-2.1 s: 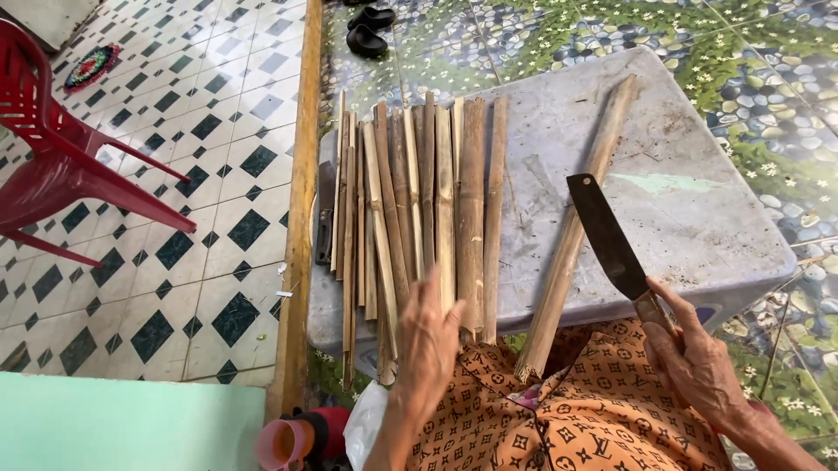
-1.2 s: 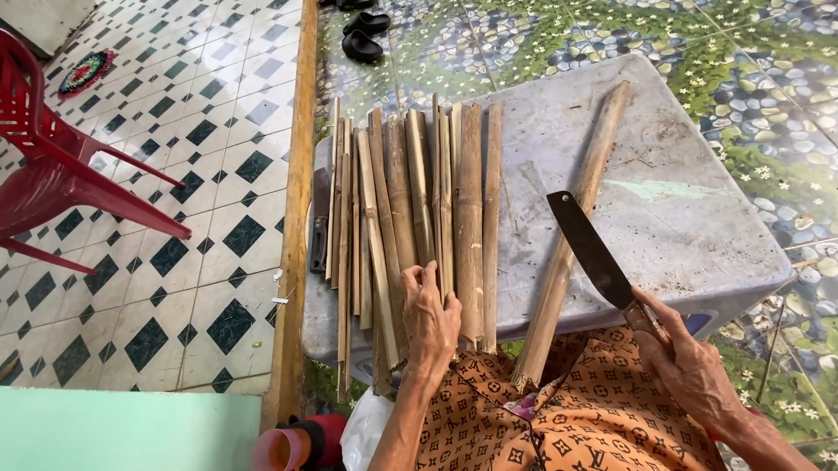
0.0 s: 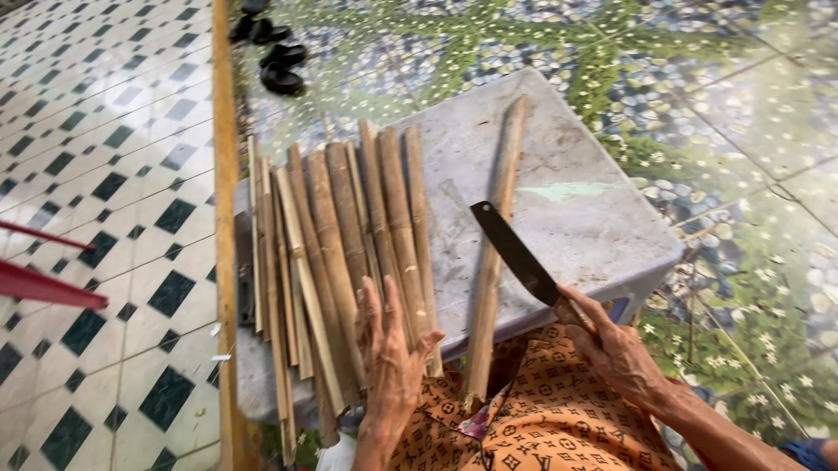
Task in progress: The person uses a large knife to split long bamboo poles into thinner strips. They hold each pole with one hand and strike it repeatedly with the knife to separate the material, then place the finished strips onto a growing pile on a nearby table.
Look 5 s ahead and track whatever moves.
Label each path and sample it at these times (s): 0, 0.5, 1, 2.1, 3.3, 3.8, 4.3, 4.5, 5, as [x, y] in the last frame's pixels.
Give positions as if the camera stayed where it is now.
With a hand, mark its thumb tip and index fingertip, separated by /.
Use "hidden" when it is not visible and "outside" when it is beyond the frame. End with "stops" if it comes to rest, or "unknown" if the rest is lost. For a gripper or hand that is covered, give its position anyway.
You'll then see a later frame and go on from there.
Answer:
left hand: [441, 335]/[384, 280] [432, 329]/[385, 285] [432, 332]/[381, 284] [401, 319]/[338, 280] [418, 326]/[377, 285] [420, 336]/[371, 283] [436, 330]/[418, 299] [412, 325]/[375, 287] [356, 316]/[349, 287]

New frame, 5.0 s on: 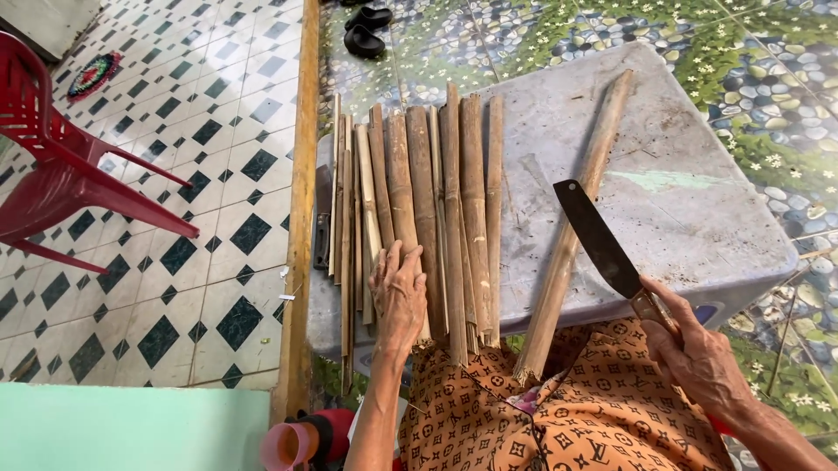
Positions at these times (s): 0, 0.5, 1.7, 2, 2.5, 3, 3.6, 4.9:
large dark-bladed knife: [619, 271] [617, 271] [619, 272] [685, 256] [774, 216] [804, 189] [810, 179] [709, 239]
wide split bamboo piece with a pale inside: [405, 225] [398, 217] [423, 208] [548, 245] [652, 290] [665, 294] [639, 289] [647, 289]
left hand: [421, 277]/[419, 249] [413, 276]/[415, 237] [407, 248]/[402, 215] [507, 288]/[517, 243] [589, 326]/[606, 289] [605, 384]/[603, 354] [584, 370]/[551, 323] [590, 376]/[576, 331]
right hand: [653, 329]/[652, 278] [653, 328]/[653, 277] [651, 329]/[650, 276] [703, 309]/[716, 261] [807, 262]/[806, 223] outside/[833, 194] outside/[832, 178] [789, 277]/[749, 246]

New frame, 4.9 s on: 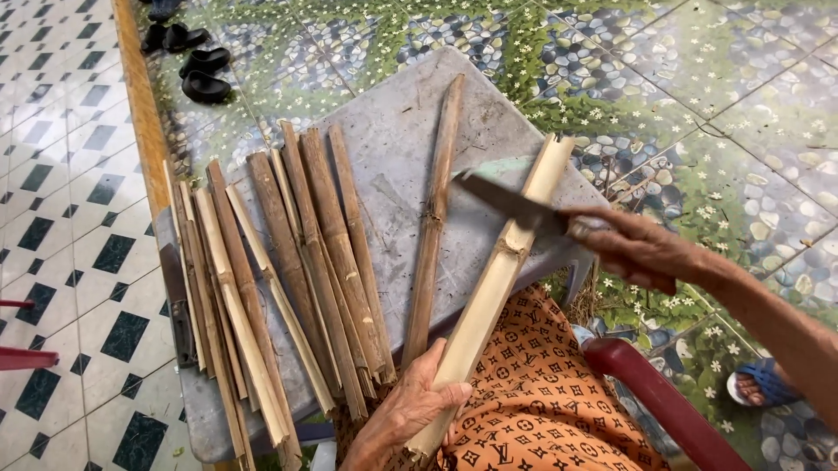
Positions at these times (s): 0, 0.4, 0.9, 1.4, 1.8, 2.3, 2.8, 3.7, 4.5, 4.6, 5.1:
large dark-bladed knife: [540, 217] [601, 153] [585, 197] [585, 185] [537, 266] [534, 248] [530, 250] [523, 251] [556, 231] [561, 227] [531, 258]
long brown bamboo piece with a pointed end: [433, 220] [433, 220] [433, 220] [433, 220] [433, 220] [433, 220] [433, 220] [433, 220] [473, 243] [506, 256] [519, 260]
wide split bamboo piece with a pale inside: [495, 288] [501, 277] [506, 275] [501, 273] [493, 267] [264, 274] [264, 297] stops
left hand: [475, 388]/[461, 340] [462, 374]/[447, 321] [456, 375]/[448, 320] [452, 370]/[449, 321] [463, 375]/[453, 350] [272, 364]/[259, 338] [375, 334]/[371, 302] [364, 324]/[360, 286] [448, 378]/[430, 358] [469, 396]/[450, 365] [477, 370]/[489, 333]
right hand: [602, 234]/[570, 214] [636, 186]/[623, 153] [634, 222]/[613, 190] [630, 232]/[609, 204] [593, 301]/[564, 265] [562, 294]/[551, 244] [558, 295]/[548, 244] [553, 297]/[543, 248] [575, 278]/[576, 238] [580, 273]/[573, 254] [591, 307]/[578, 274]

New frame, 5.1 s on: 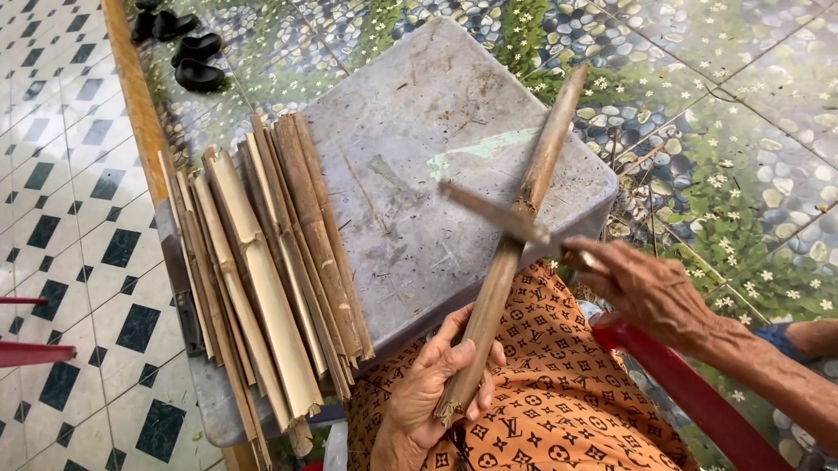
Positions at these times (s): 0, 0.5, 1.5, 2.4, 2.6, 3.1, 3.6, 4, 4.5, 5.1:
large dark-bladed knife: [530, 232] [548, 218] [532, 237] [519, 259] [532, 232] [567, 207] [550, 217] [543, 217] [536, 219] [527, 224]
left hand: [476, 344]/[489, 308] [482, 350]/[502, 323] [481, 349]/[503, 328] [474, 349]/[498, 330] [467, 341]/[490, 323] [464, 356]/[450, 326] [467, 357]/[449, 315] stops
right hand: [593, 278]/[579, 245] [596, 278]/[571, 242] [590, 283]/[567, 254] [589, 283]/[566, 247] [585, 270]/[569, 234] [607, 240]/[590, 205] [594, 253]/[575, 215] [586, 249]/[562, 215] [562, 261]/[559, 235] [549, 264]/[543, 262]

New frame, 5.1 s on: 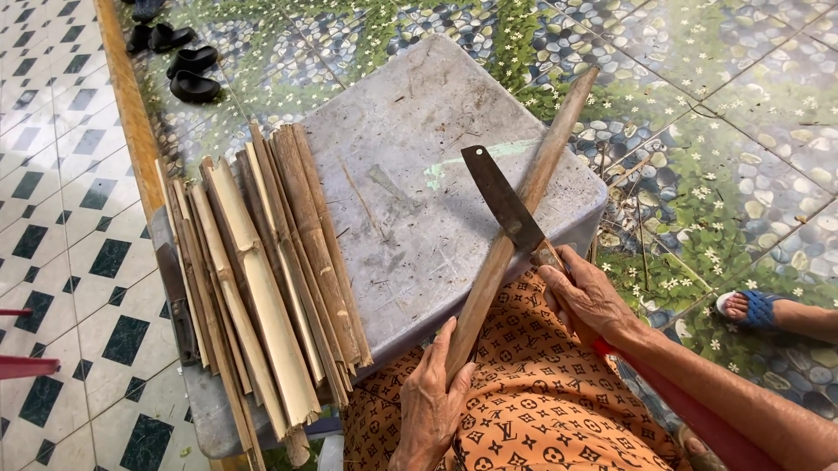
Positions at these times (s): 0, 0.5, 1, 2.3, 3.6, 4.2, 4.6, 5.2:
large dark-bladed knife: [524, 232] [509, 245] [532, 218] [536, 224] [544, 204] [571, 189] [545, 227] [560, 198]
left hand: [472, 365]/[450, 318] [472, 365]/[449, 320] [463, 362]/[442, 326] [449, 358]/[429, 329] [452, 355]/[433, 326] [454, 358]/[431, 329] [457, 359]/[433, 330] [457, 364]/[439, 335]
right hand: [546, 270]/[539, 269] [536, 279]/[525, 271] [568, 253]/[554, 254] [587, 239]/[578, 266] [578, 245]/[580, 275] [594, 234]/[597, 262] [586, 263]/[588, 287] [586, 245]/[585, 272]

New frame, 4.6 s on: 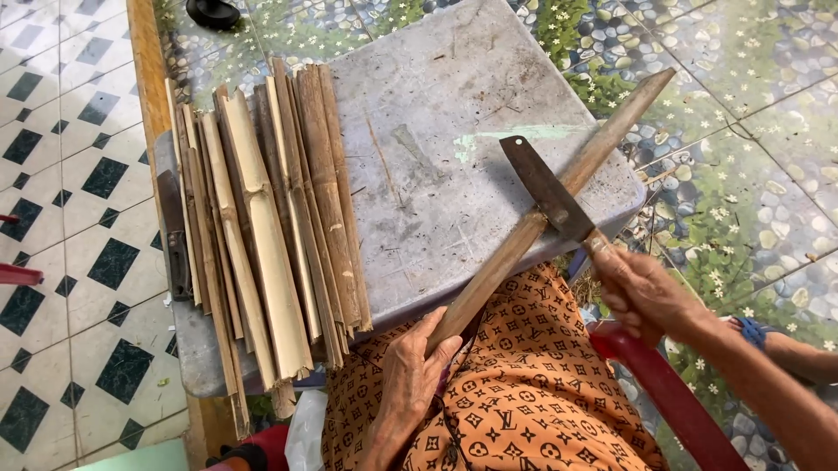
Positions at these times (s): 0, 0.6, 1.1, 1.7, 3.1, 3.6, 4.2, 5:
large dark-bladed knife: [571, 218] [593, 191] [598, 184] [569, 214] [542, 238] [514, 266] [546, 222] [539, 235]
left hand: [458, 338]/[437, 306] [459, 344]/[442, 312] [462, 345]/[448, 312] [462, 346]/[446, 314] [465, 351]/[452, 319] [466, 352]/[451, 318] [471, 351]/[456, 317] [470, 346]/[452, 311]
right hand: [608, 262]/[605, 287] [611, 244]/[604, 271] [614, 238]/[608, 265] [609, 249]/[605, 278] [592, 298]/[583, 257] [579, 309]/[564, 270] [600, 268]/[572, 245] [601, 288]/[570, 258]

